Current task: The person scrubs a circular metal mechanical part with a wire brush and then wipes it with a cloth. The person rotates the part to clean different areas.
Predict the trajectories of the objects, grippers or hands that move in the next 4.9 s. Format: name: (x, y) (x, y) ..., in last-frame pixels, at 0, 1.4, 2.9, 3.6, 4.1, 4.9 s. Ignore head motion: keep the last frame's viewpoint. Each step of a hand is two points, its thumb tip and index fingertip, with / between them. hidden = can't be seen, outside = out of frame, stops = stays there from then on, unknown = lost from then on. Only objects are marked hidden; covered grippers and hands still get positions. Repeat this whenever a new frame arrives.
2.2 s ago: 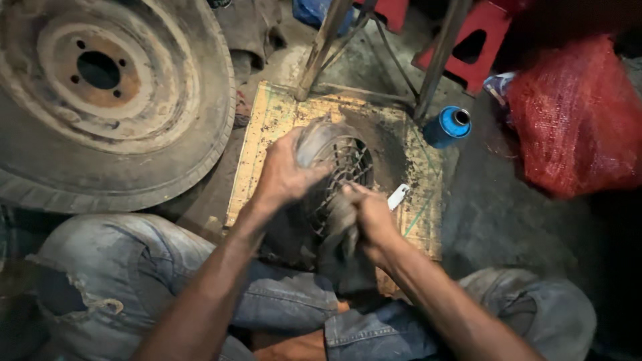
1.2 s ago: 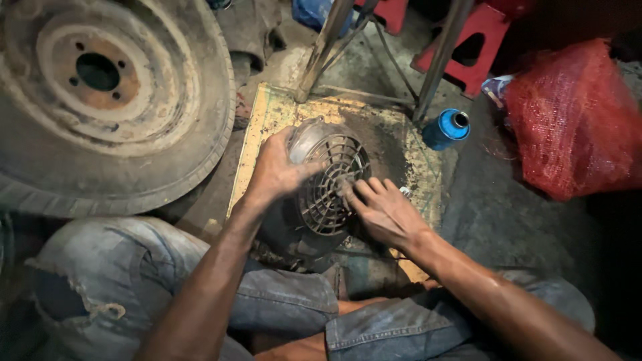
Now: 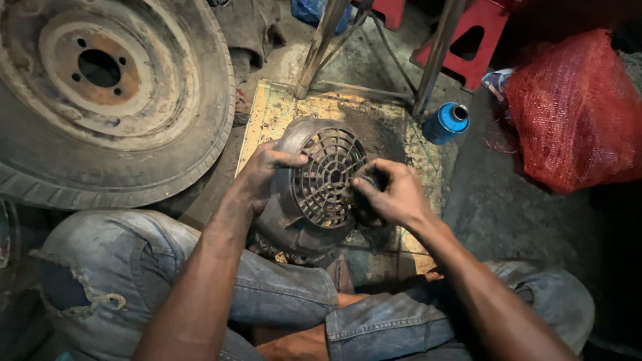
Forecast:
dark gray dirty rag: (369, 201) (349, 210) (355, 210) (353, 211) (344, 218) (372, 199)
left hand: (301, 160)/(310, 150) (304, 160)/(320, 162) (320, 161)/(329, 149) (280, 154)/(306, 159) (307, 177)/(306, 156) (307, 175)/(307, 153)
right hand: (362, 184)/(364, 179) (323, 194)/(327, 186) (343, 156)/(364, 138) (348, 141)/(350, 141) (324, 198)/(326, 187) (381, 179)/(381, 157)

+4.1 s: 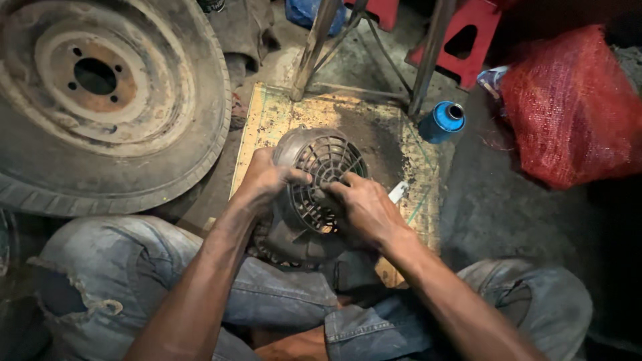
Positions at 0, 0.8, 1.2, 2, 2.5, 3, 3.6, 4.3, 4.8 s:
dark gray dirty rag: (343, 219) (370, 199) (361, 193) (350, 211) (357, 210) (361, 216) (356, 218) (357, 200) (364, 190)
left hand: (306, 179)/(304, 158) (305, 177)/(305, 155) (309, 178)/(311, 154) (299, 165)/(324, 165) (321, 176)/(332, 174) (330, 161)/(342, 149) (267, 140)/(284, 149) (311, 177)/(305, 159) (315, 177)/(309, 152)
right hand: (323, 200)/(324, 188) (379, 180)/(378, 158) (350, 185)/(346, 170) (335, 190)/(332, 177) (334, 192)/(339, 173) (350, 149)/(372, 128) (362, 134)/(361, 141) (355, 201)/(360, 193) (375, 176)/(357, 157)

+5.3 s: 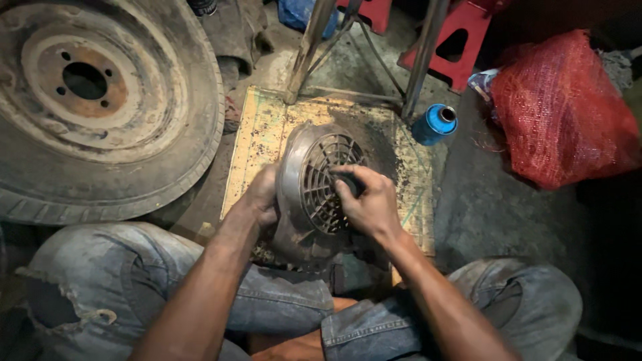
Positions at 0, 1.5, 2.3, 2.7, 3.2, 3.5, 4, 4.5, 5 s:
round gray fan cover with grille: (317, 193) (325, 207) (319, 209) (322, 209) (309, 207) (311, 210) (306, 197) (311, 199) (316, 195)
dark gray dirty rag: (351, 196) (365, 218) (359, 220) (360, 220) (360, 225) (348, 233) (360, 200) (356, 212) (357, 211)
left hand: (293, 146)/(319, 159) (311, 165)/(329, 167) (311, 153)/(334, 150) (319, 162)/(338, 160) (295, 159)/(311, 146) (298, 163)/(301, 160) (299, 174)/(269, 156) (305, 174)/(291, 151) (270, 133)/(322, 145)
right hand: (338, 183)/(335, 169) (346, 157)/(361, 138) (344, 142)/(347, 144) (353, 140)/(353, 144) (330, 178)/(348, 151) (326, 193)/(331, 182) (372, 178)/(374, 176) (345, 204)/(342, 191) (337, 171)/(341, 159)

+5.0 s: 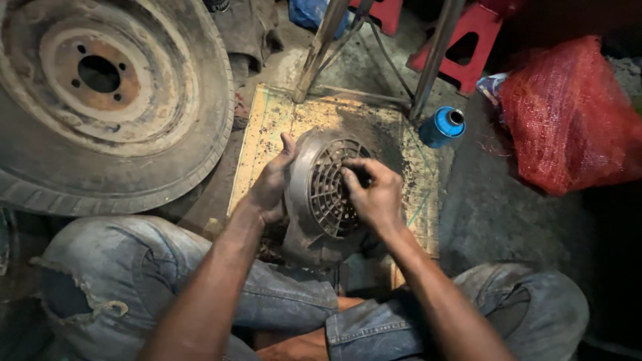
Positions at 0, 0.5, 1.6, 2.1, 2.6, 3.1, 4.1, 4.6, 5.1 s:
round gray fan cover with grille: (323, 195) (323, 197) (319, 208) (309, 204) (310, 190) (315, 193) (313, 200) (313, 199) (321, 206)
dark gray dirty rag: (363, 211) (367, 212) (360, 212) (364, 229) (376, 192) (368, 216) (361, 222) (358, 213) (367, 212)
left hand: (279, 132)/(329, 144) (286, 144)/(331, 154) (324, 160)/(342, 153) (272, 136)/(311, 141) (289, 163)/(293, 155) (280, 143)/(313, 144) (313, 163)/(331, 166) (300, 145)/(334, 153) (315, 156)/(338, 151)
right hand: (344, 171)/(348, 159) (347, 179)/(350, 165) (349, 140)/(347, 141) (325, 180)/(340, 150) (383, 161)/(383, 158) (347, 184)/(348, 170) (335, 183)/(335, 171) (333, 182)/(336, 162) (353, 133)/(348, 146)

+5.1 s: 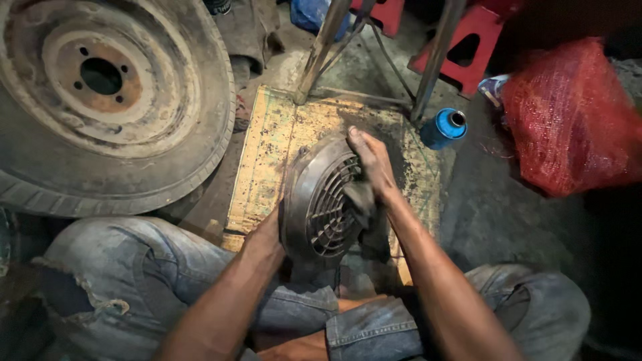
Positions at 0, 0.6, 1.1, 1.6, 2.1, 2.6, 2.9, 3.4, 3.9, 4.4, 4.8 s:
round gray fan cover with grille: (321, 205) (321, 206) (313, 204) (312, 200) (308, 199) (306, 200) (305, 199) (306, 202) stops
dark gray dirty rag: (367, 211) (365, 215) (364, 212) (352, 205) (365, 190) (361, 205) (355, 204) (349, 195) (351, 197) (362, 213) (355, 213)
left hand: (315, 155)/(338, 149) (317, 161)/(339, 156) (317, 158)/(332, 146) (302, 149)/(332, 147) (273, 145)/(322, 136) (266, 136)/(307, 136) (262, 138)/(303, 137) (265, 144)/(302, 137) (260, 141)/(311, 140) (311, 167)/(333, 160) (304, 163)/(327, 156)
right hand: (353, 131)/(348, 144) (361, 131)/(359, 154) (354, 137)/(363, 131) (340, 183)/(346, 179) (388, 167)/(375, 162) (344, 180)/(343, 167) (337, 186)/(341, 172) (332, 184)/(338, 172) (337, 183)/(336, 173) (340, 184)/(340, 164) (336, 195)/(337, 176)

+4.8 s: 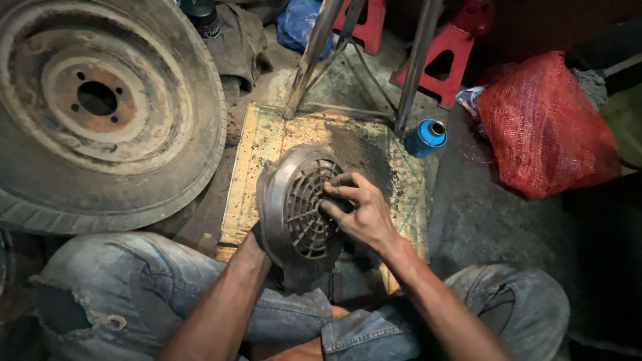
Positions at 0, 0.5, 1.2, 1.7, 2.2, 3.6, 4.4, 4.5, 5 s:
dark gray dirty rag: (346, 221) (351, 223) (355, 217) (349, 231) (355, 209) (340, 200) (348, 219) stops
left hand: (295, 173)/(318, 167) (302, 178)/(323, 169) (303, 177)/(326, 173) (297, 173)/(316, 167) (274, 169)/(303, 157) (297, 191)/(309, 172) (295, 189)/(310, 174) (296, 187)/(311, 174) (287, 175)/(308, 157)
right hand: (327, 204)/(328, 186) (325, 197)/(336, 184) (348, 148)/(341, 166) (325, 195)/(334, 180) (371, 181)/(354, 184) (324, 191)/(325, 180) (322, 194)/(326, 177) (324, 193)/(331, 170) (326, 158)/(317, 160)

